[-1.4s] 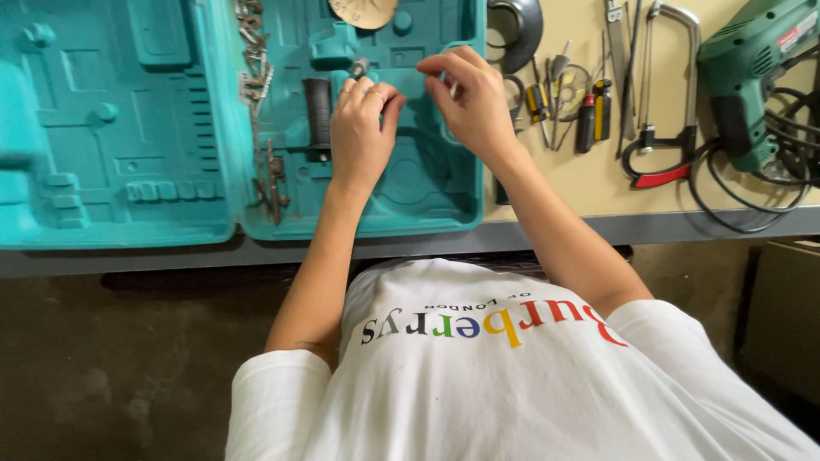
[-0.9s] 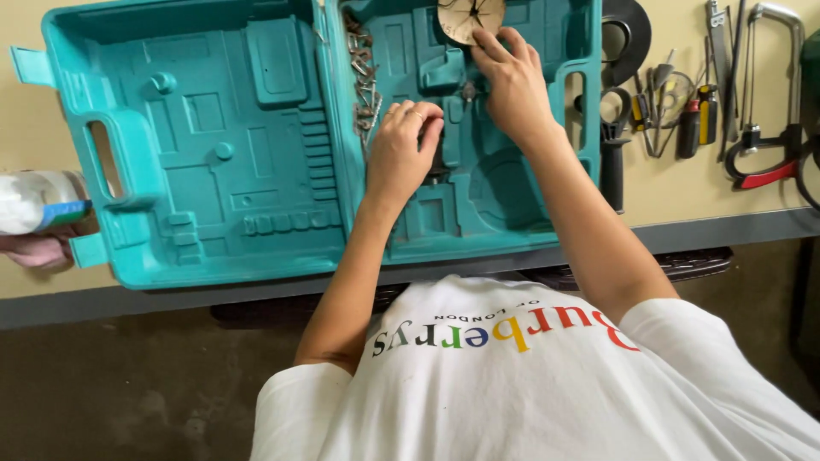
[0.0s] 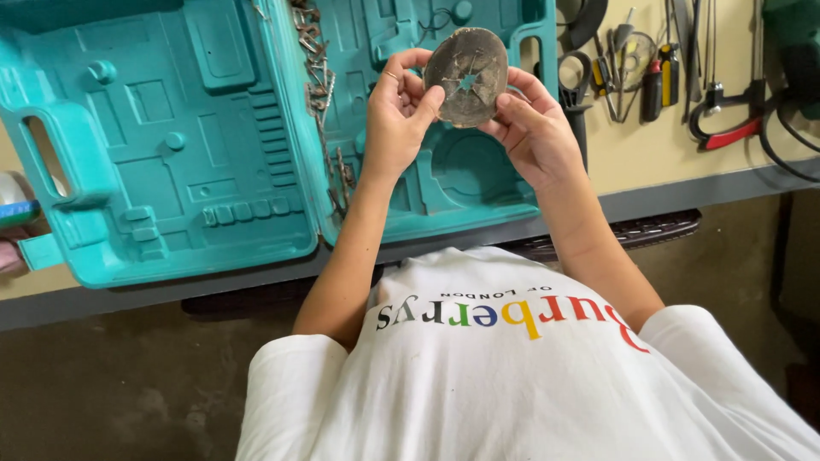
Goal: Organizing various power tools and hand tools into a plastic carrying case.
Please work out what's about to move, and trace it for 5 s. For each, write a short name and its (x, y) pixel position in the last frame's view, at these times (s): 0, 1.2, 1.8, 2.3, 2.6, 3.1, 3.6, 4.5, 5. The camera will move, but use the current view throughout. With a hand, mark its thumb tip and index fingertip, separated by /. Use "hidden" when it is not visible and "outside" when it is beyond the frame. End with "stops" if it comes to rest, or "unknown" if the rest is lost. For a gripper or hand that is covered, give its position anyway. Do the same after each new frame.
worn round sanding disc: (466, 77) (489, 99) (545, 133) (579, 115) stops
black screw-in side handle: (359, 93) (359, 93) (359, 93) (359, 93) (359, 93) (318, 48) (321, 37) (457, 119) (542, 80)
left hand: (443, 88)/(434, 59) (444, 94)/(435, 81) (535, 115)/(531, 112) (427, 108)/(422, 107) (357, 90)/(346, 77) (366, 91)/(365, 62) (379, 89)/(360, 50) (483, 115)/(478, 110) (474, 127)/(477, 108)
right hand: (507, 92)/(502, 69) (514, 97)/(512, 67) (573, 123)/(580, 98) (476, 92)/(467, 77) (395, 96)/(394, 75) (372, 112)/(396, 82) (390, 99)/(412, 88) (474, 137)/(485, 99) (504, 107)/(525, 81)

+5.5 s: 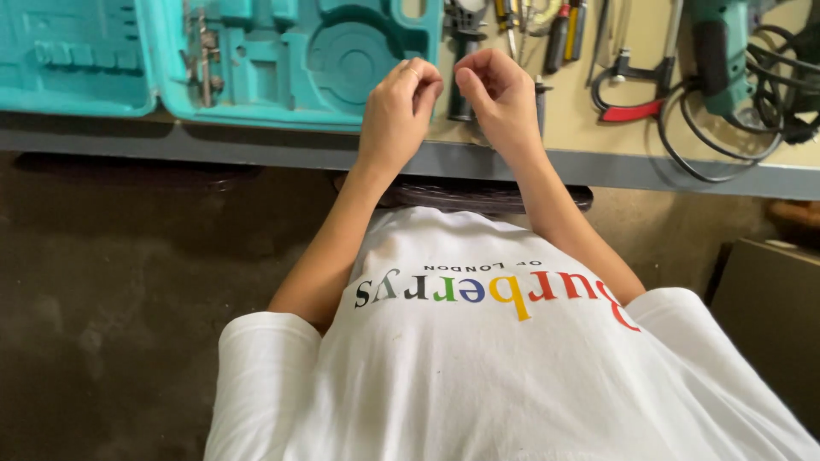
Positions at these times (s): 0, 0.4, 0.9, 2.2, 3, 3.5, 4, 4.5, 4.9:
bunch of long drill bits: (204, 58) (204, 58) (352, 62) (278, 15) (279, 15) (312, 13) (478, 98) (523, 96) (487, 47)
red and black screwdriver: (556, 41) (556, 41) (556, 41) (556, 41) (556, 41) (556, 41) (556, 41) (556, 41) (588, 41)
yellow and black screwdriver: (575, 31) (575, 31) (575, 31) (575, 31) (575, 31) (575, 31) (575, 31) (575, 31) (562, 16)
left hand: (441, 85)/(433, 82) (370, 71)/(363, 72) (340, 62)/(334, 64) (315, 31)/(324, 44) (305, 17)/(319, 34) (343, 24)/(352, 33) (482, 90)/(486, 103) (509, 86)/(512, 88) (477, 57)/(480, 54)
right hand: (463, 71)/(463, 70) (413, 69)/(411, 68) (368, 94)/(382, 94) (331, 48)/(344, 63) (363, 29)/(350, 15) (396, 39)/(398, 23) (501, 120)/(499, 122) (583, 111)/(578, 108) (508, 88)/(506, 62)

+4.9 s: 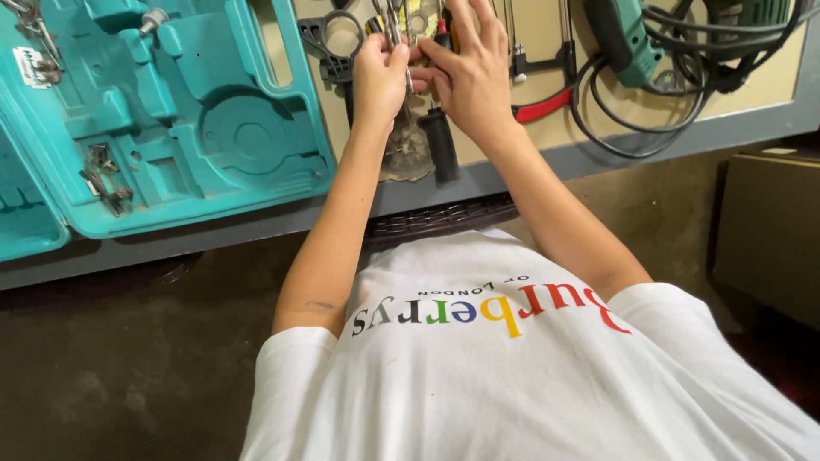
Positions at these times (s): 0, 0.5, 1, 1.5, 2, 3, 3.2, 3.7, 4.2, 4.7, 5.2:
bunch of long drill bits: (397, 38) (359, 63) (392, 47) (373, 47) (368, 49) outside stops
handful of rusty screws: (35, 32) (35, 32) (35, 32) (35, 32) (35, 32) (35, 32) (35, 32) (35, 32) (35, 32) outside outside
red and black screwdriver: (442, 35) (409, 20) hidden hidden hidden outside stops
yellow and black screwdriver: (472, 30) (424, 18) (434, 24) (443, 29) outside stops
small yellow-labelled cutting disc: (420, 18) (358, 8) (368, 24) (380, 42) (388, 51) outside stops
left hand: (402, 44)/(406, 39) (358, 53)/(361, 51) (373, 51)/(360, 27) (378, 69)/(338, 5) (372, 79)/(330, 11) (346, 63)/(336, 55) (361, 70)/(353, 63) (345, 70)/(339, 64) outside outside outside
right hand: (439, 71)/(428, 45) (414, 59)/(408, 41) (402, 63)/(398, 39) (400, 60)/(390, 42) (398, 75)/(387, 58) (375, 45)/(350, 17) (385, 35)/outside (387, 53)/outside outside outside outside

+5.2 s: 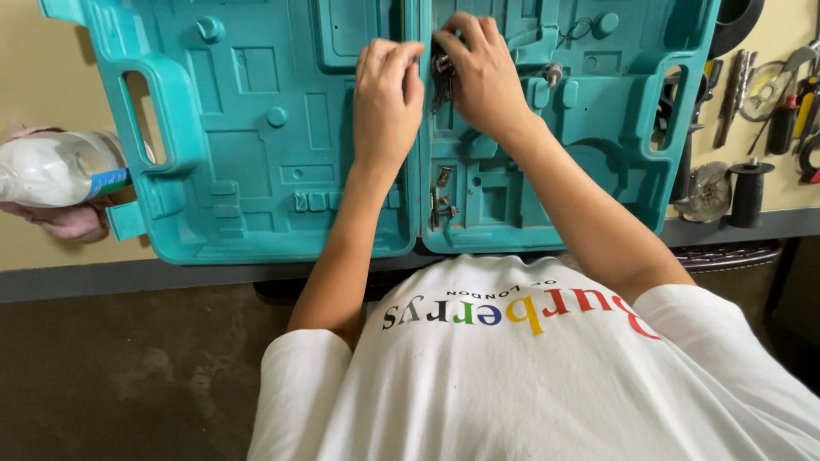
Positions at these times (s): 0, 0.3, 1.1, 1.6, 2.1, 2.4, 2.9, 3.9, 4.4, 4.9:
handful of rusty screws: (443, 74) (434, 106) (450, 102) (517, 108) (513, 158) (501, 145) (484, 147) (542, 218) (539, 199) (550, 184)
small grey chuck key: (553, 73) (553, 73) (553, 73) (553, 73) (553, 73) (553, 73) (528, 90) (627, 185) (580, 174) (814, 154)
left hand: (413, 64)/(417, 47) (402, 104)/(406, 91) (412, 122)/(416, 115) (457, 88)/(474, 106) (479, 96)/(510, 110) (489, 94)/(497, 115) (477, 94)/(474, 124) (543, 182)/(528, 188) (534, 166)/(524, 173) (533, 140)/(522, 160)
right hand: (461, 70)/(436, 32) (455, 120)/(427, 67) (450, 97)/(447, 78) (498, 105)/(507, 85) (511, 155)/(501, 131) (540, 108)/(535, 96) (533, 85)/(536, 78) (631, 168)/(638, 163) (567, 133)/(568, 126) (620, 120)/(609, 113)

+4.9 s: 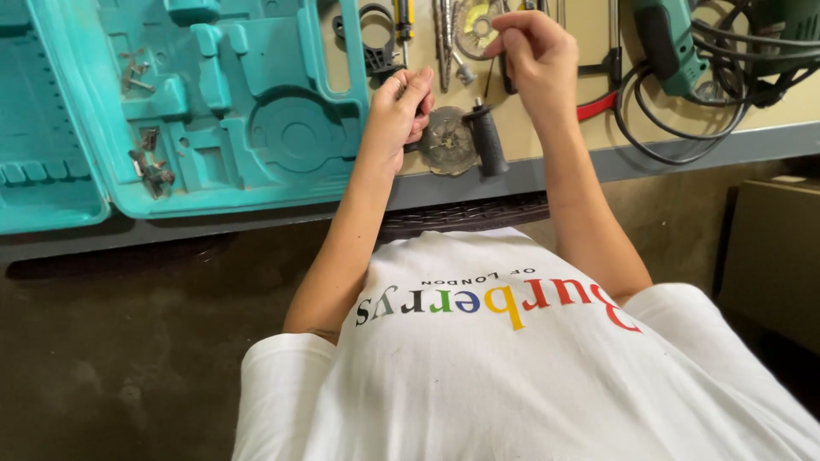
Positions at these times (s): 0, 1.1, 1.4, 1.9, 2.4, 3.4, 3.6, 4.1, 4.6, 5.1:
handful of rusty screws: (405, 96) (357, 73) (357, 72) (356, 72) (362, 73) (361, 66) (361, 69) (362, 71) (403, 74) (423, 81)
dark metal hex key: hidden hidden hidden hidden hidden hidden hidden (378, 105) (422, 58) (489, 34)
left hand: (423, 69)/(420, 93) (344, 26)/(362, 64) (347, 27)/(361, 64) (348, 28)/(361, 64) (357, 29)/(369, 62) (347, 23)/(367, 46) (344, 24)/(365, 48) (337, 19)/(366, 54) (386, 19)/(411, 62) (413, 31)/(432, 72)
right hand: (509, 31)/(496, 25) (408, 41)/(409, 29) (417, 43)/(415, 37) (420, 30)/(421, 33) (396, 39)/(408, 44) (401, 119)/(392, 83) (401, 136)/(394, 87) (430, 111)/(424, 95) (475, 82)/(470, 82) (531, 34)/(519, 38)

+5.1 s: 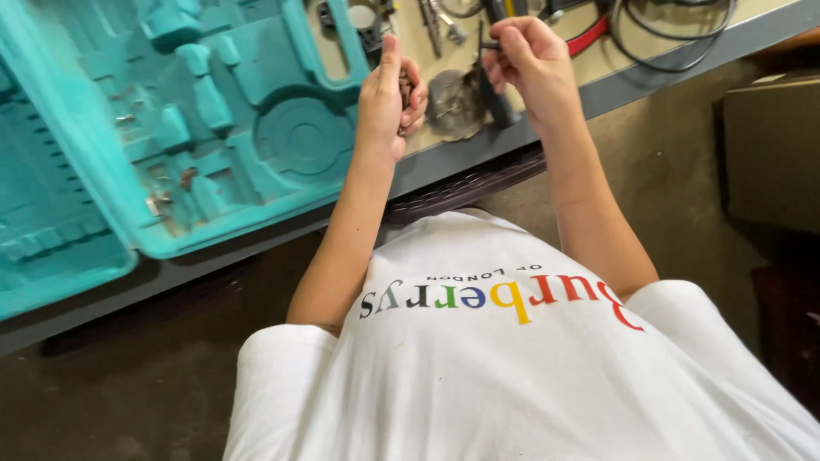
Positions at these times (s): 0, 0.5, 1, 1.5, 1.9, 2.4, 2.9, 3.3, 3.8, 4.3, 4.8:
handful of rusty screws: (405, 92) (399, 92) (391, 84) (363, 72) (279, 72) (273, 70) (273, 73) (280, 71) (283, 68) (288, 70) (289, 71)
dark metal hex key: (483, 54) (444, 37) outside stops
left hand: (388, 43)/(413, 82) (379, 38)/(406, 77) (370, 28)/(396, 73) (328, 17)/(365, 62) (231, 17)/(280, 55) (228, 13)/(276, 55) (231, 16)/(277, 57) (239, 15)/(283, 56) (245, 13)/(287, 54) (251, 14)/(292, 55) (254, 16)/(293, 56)
right hand: (509, 30)/(496, 35) (451, 9)/(452, 16) outside/(447, 1) (388, 15)/(384, 26) (345, 81)/(330, 68) (328, 98)/(313, 74) (337, 93)/(322, 85) (332, 103)/(318, 84) (335, 102)/(334, 91) (338, 117)/(332, 90) (348, 77)/(350, 81)

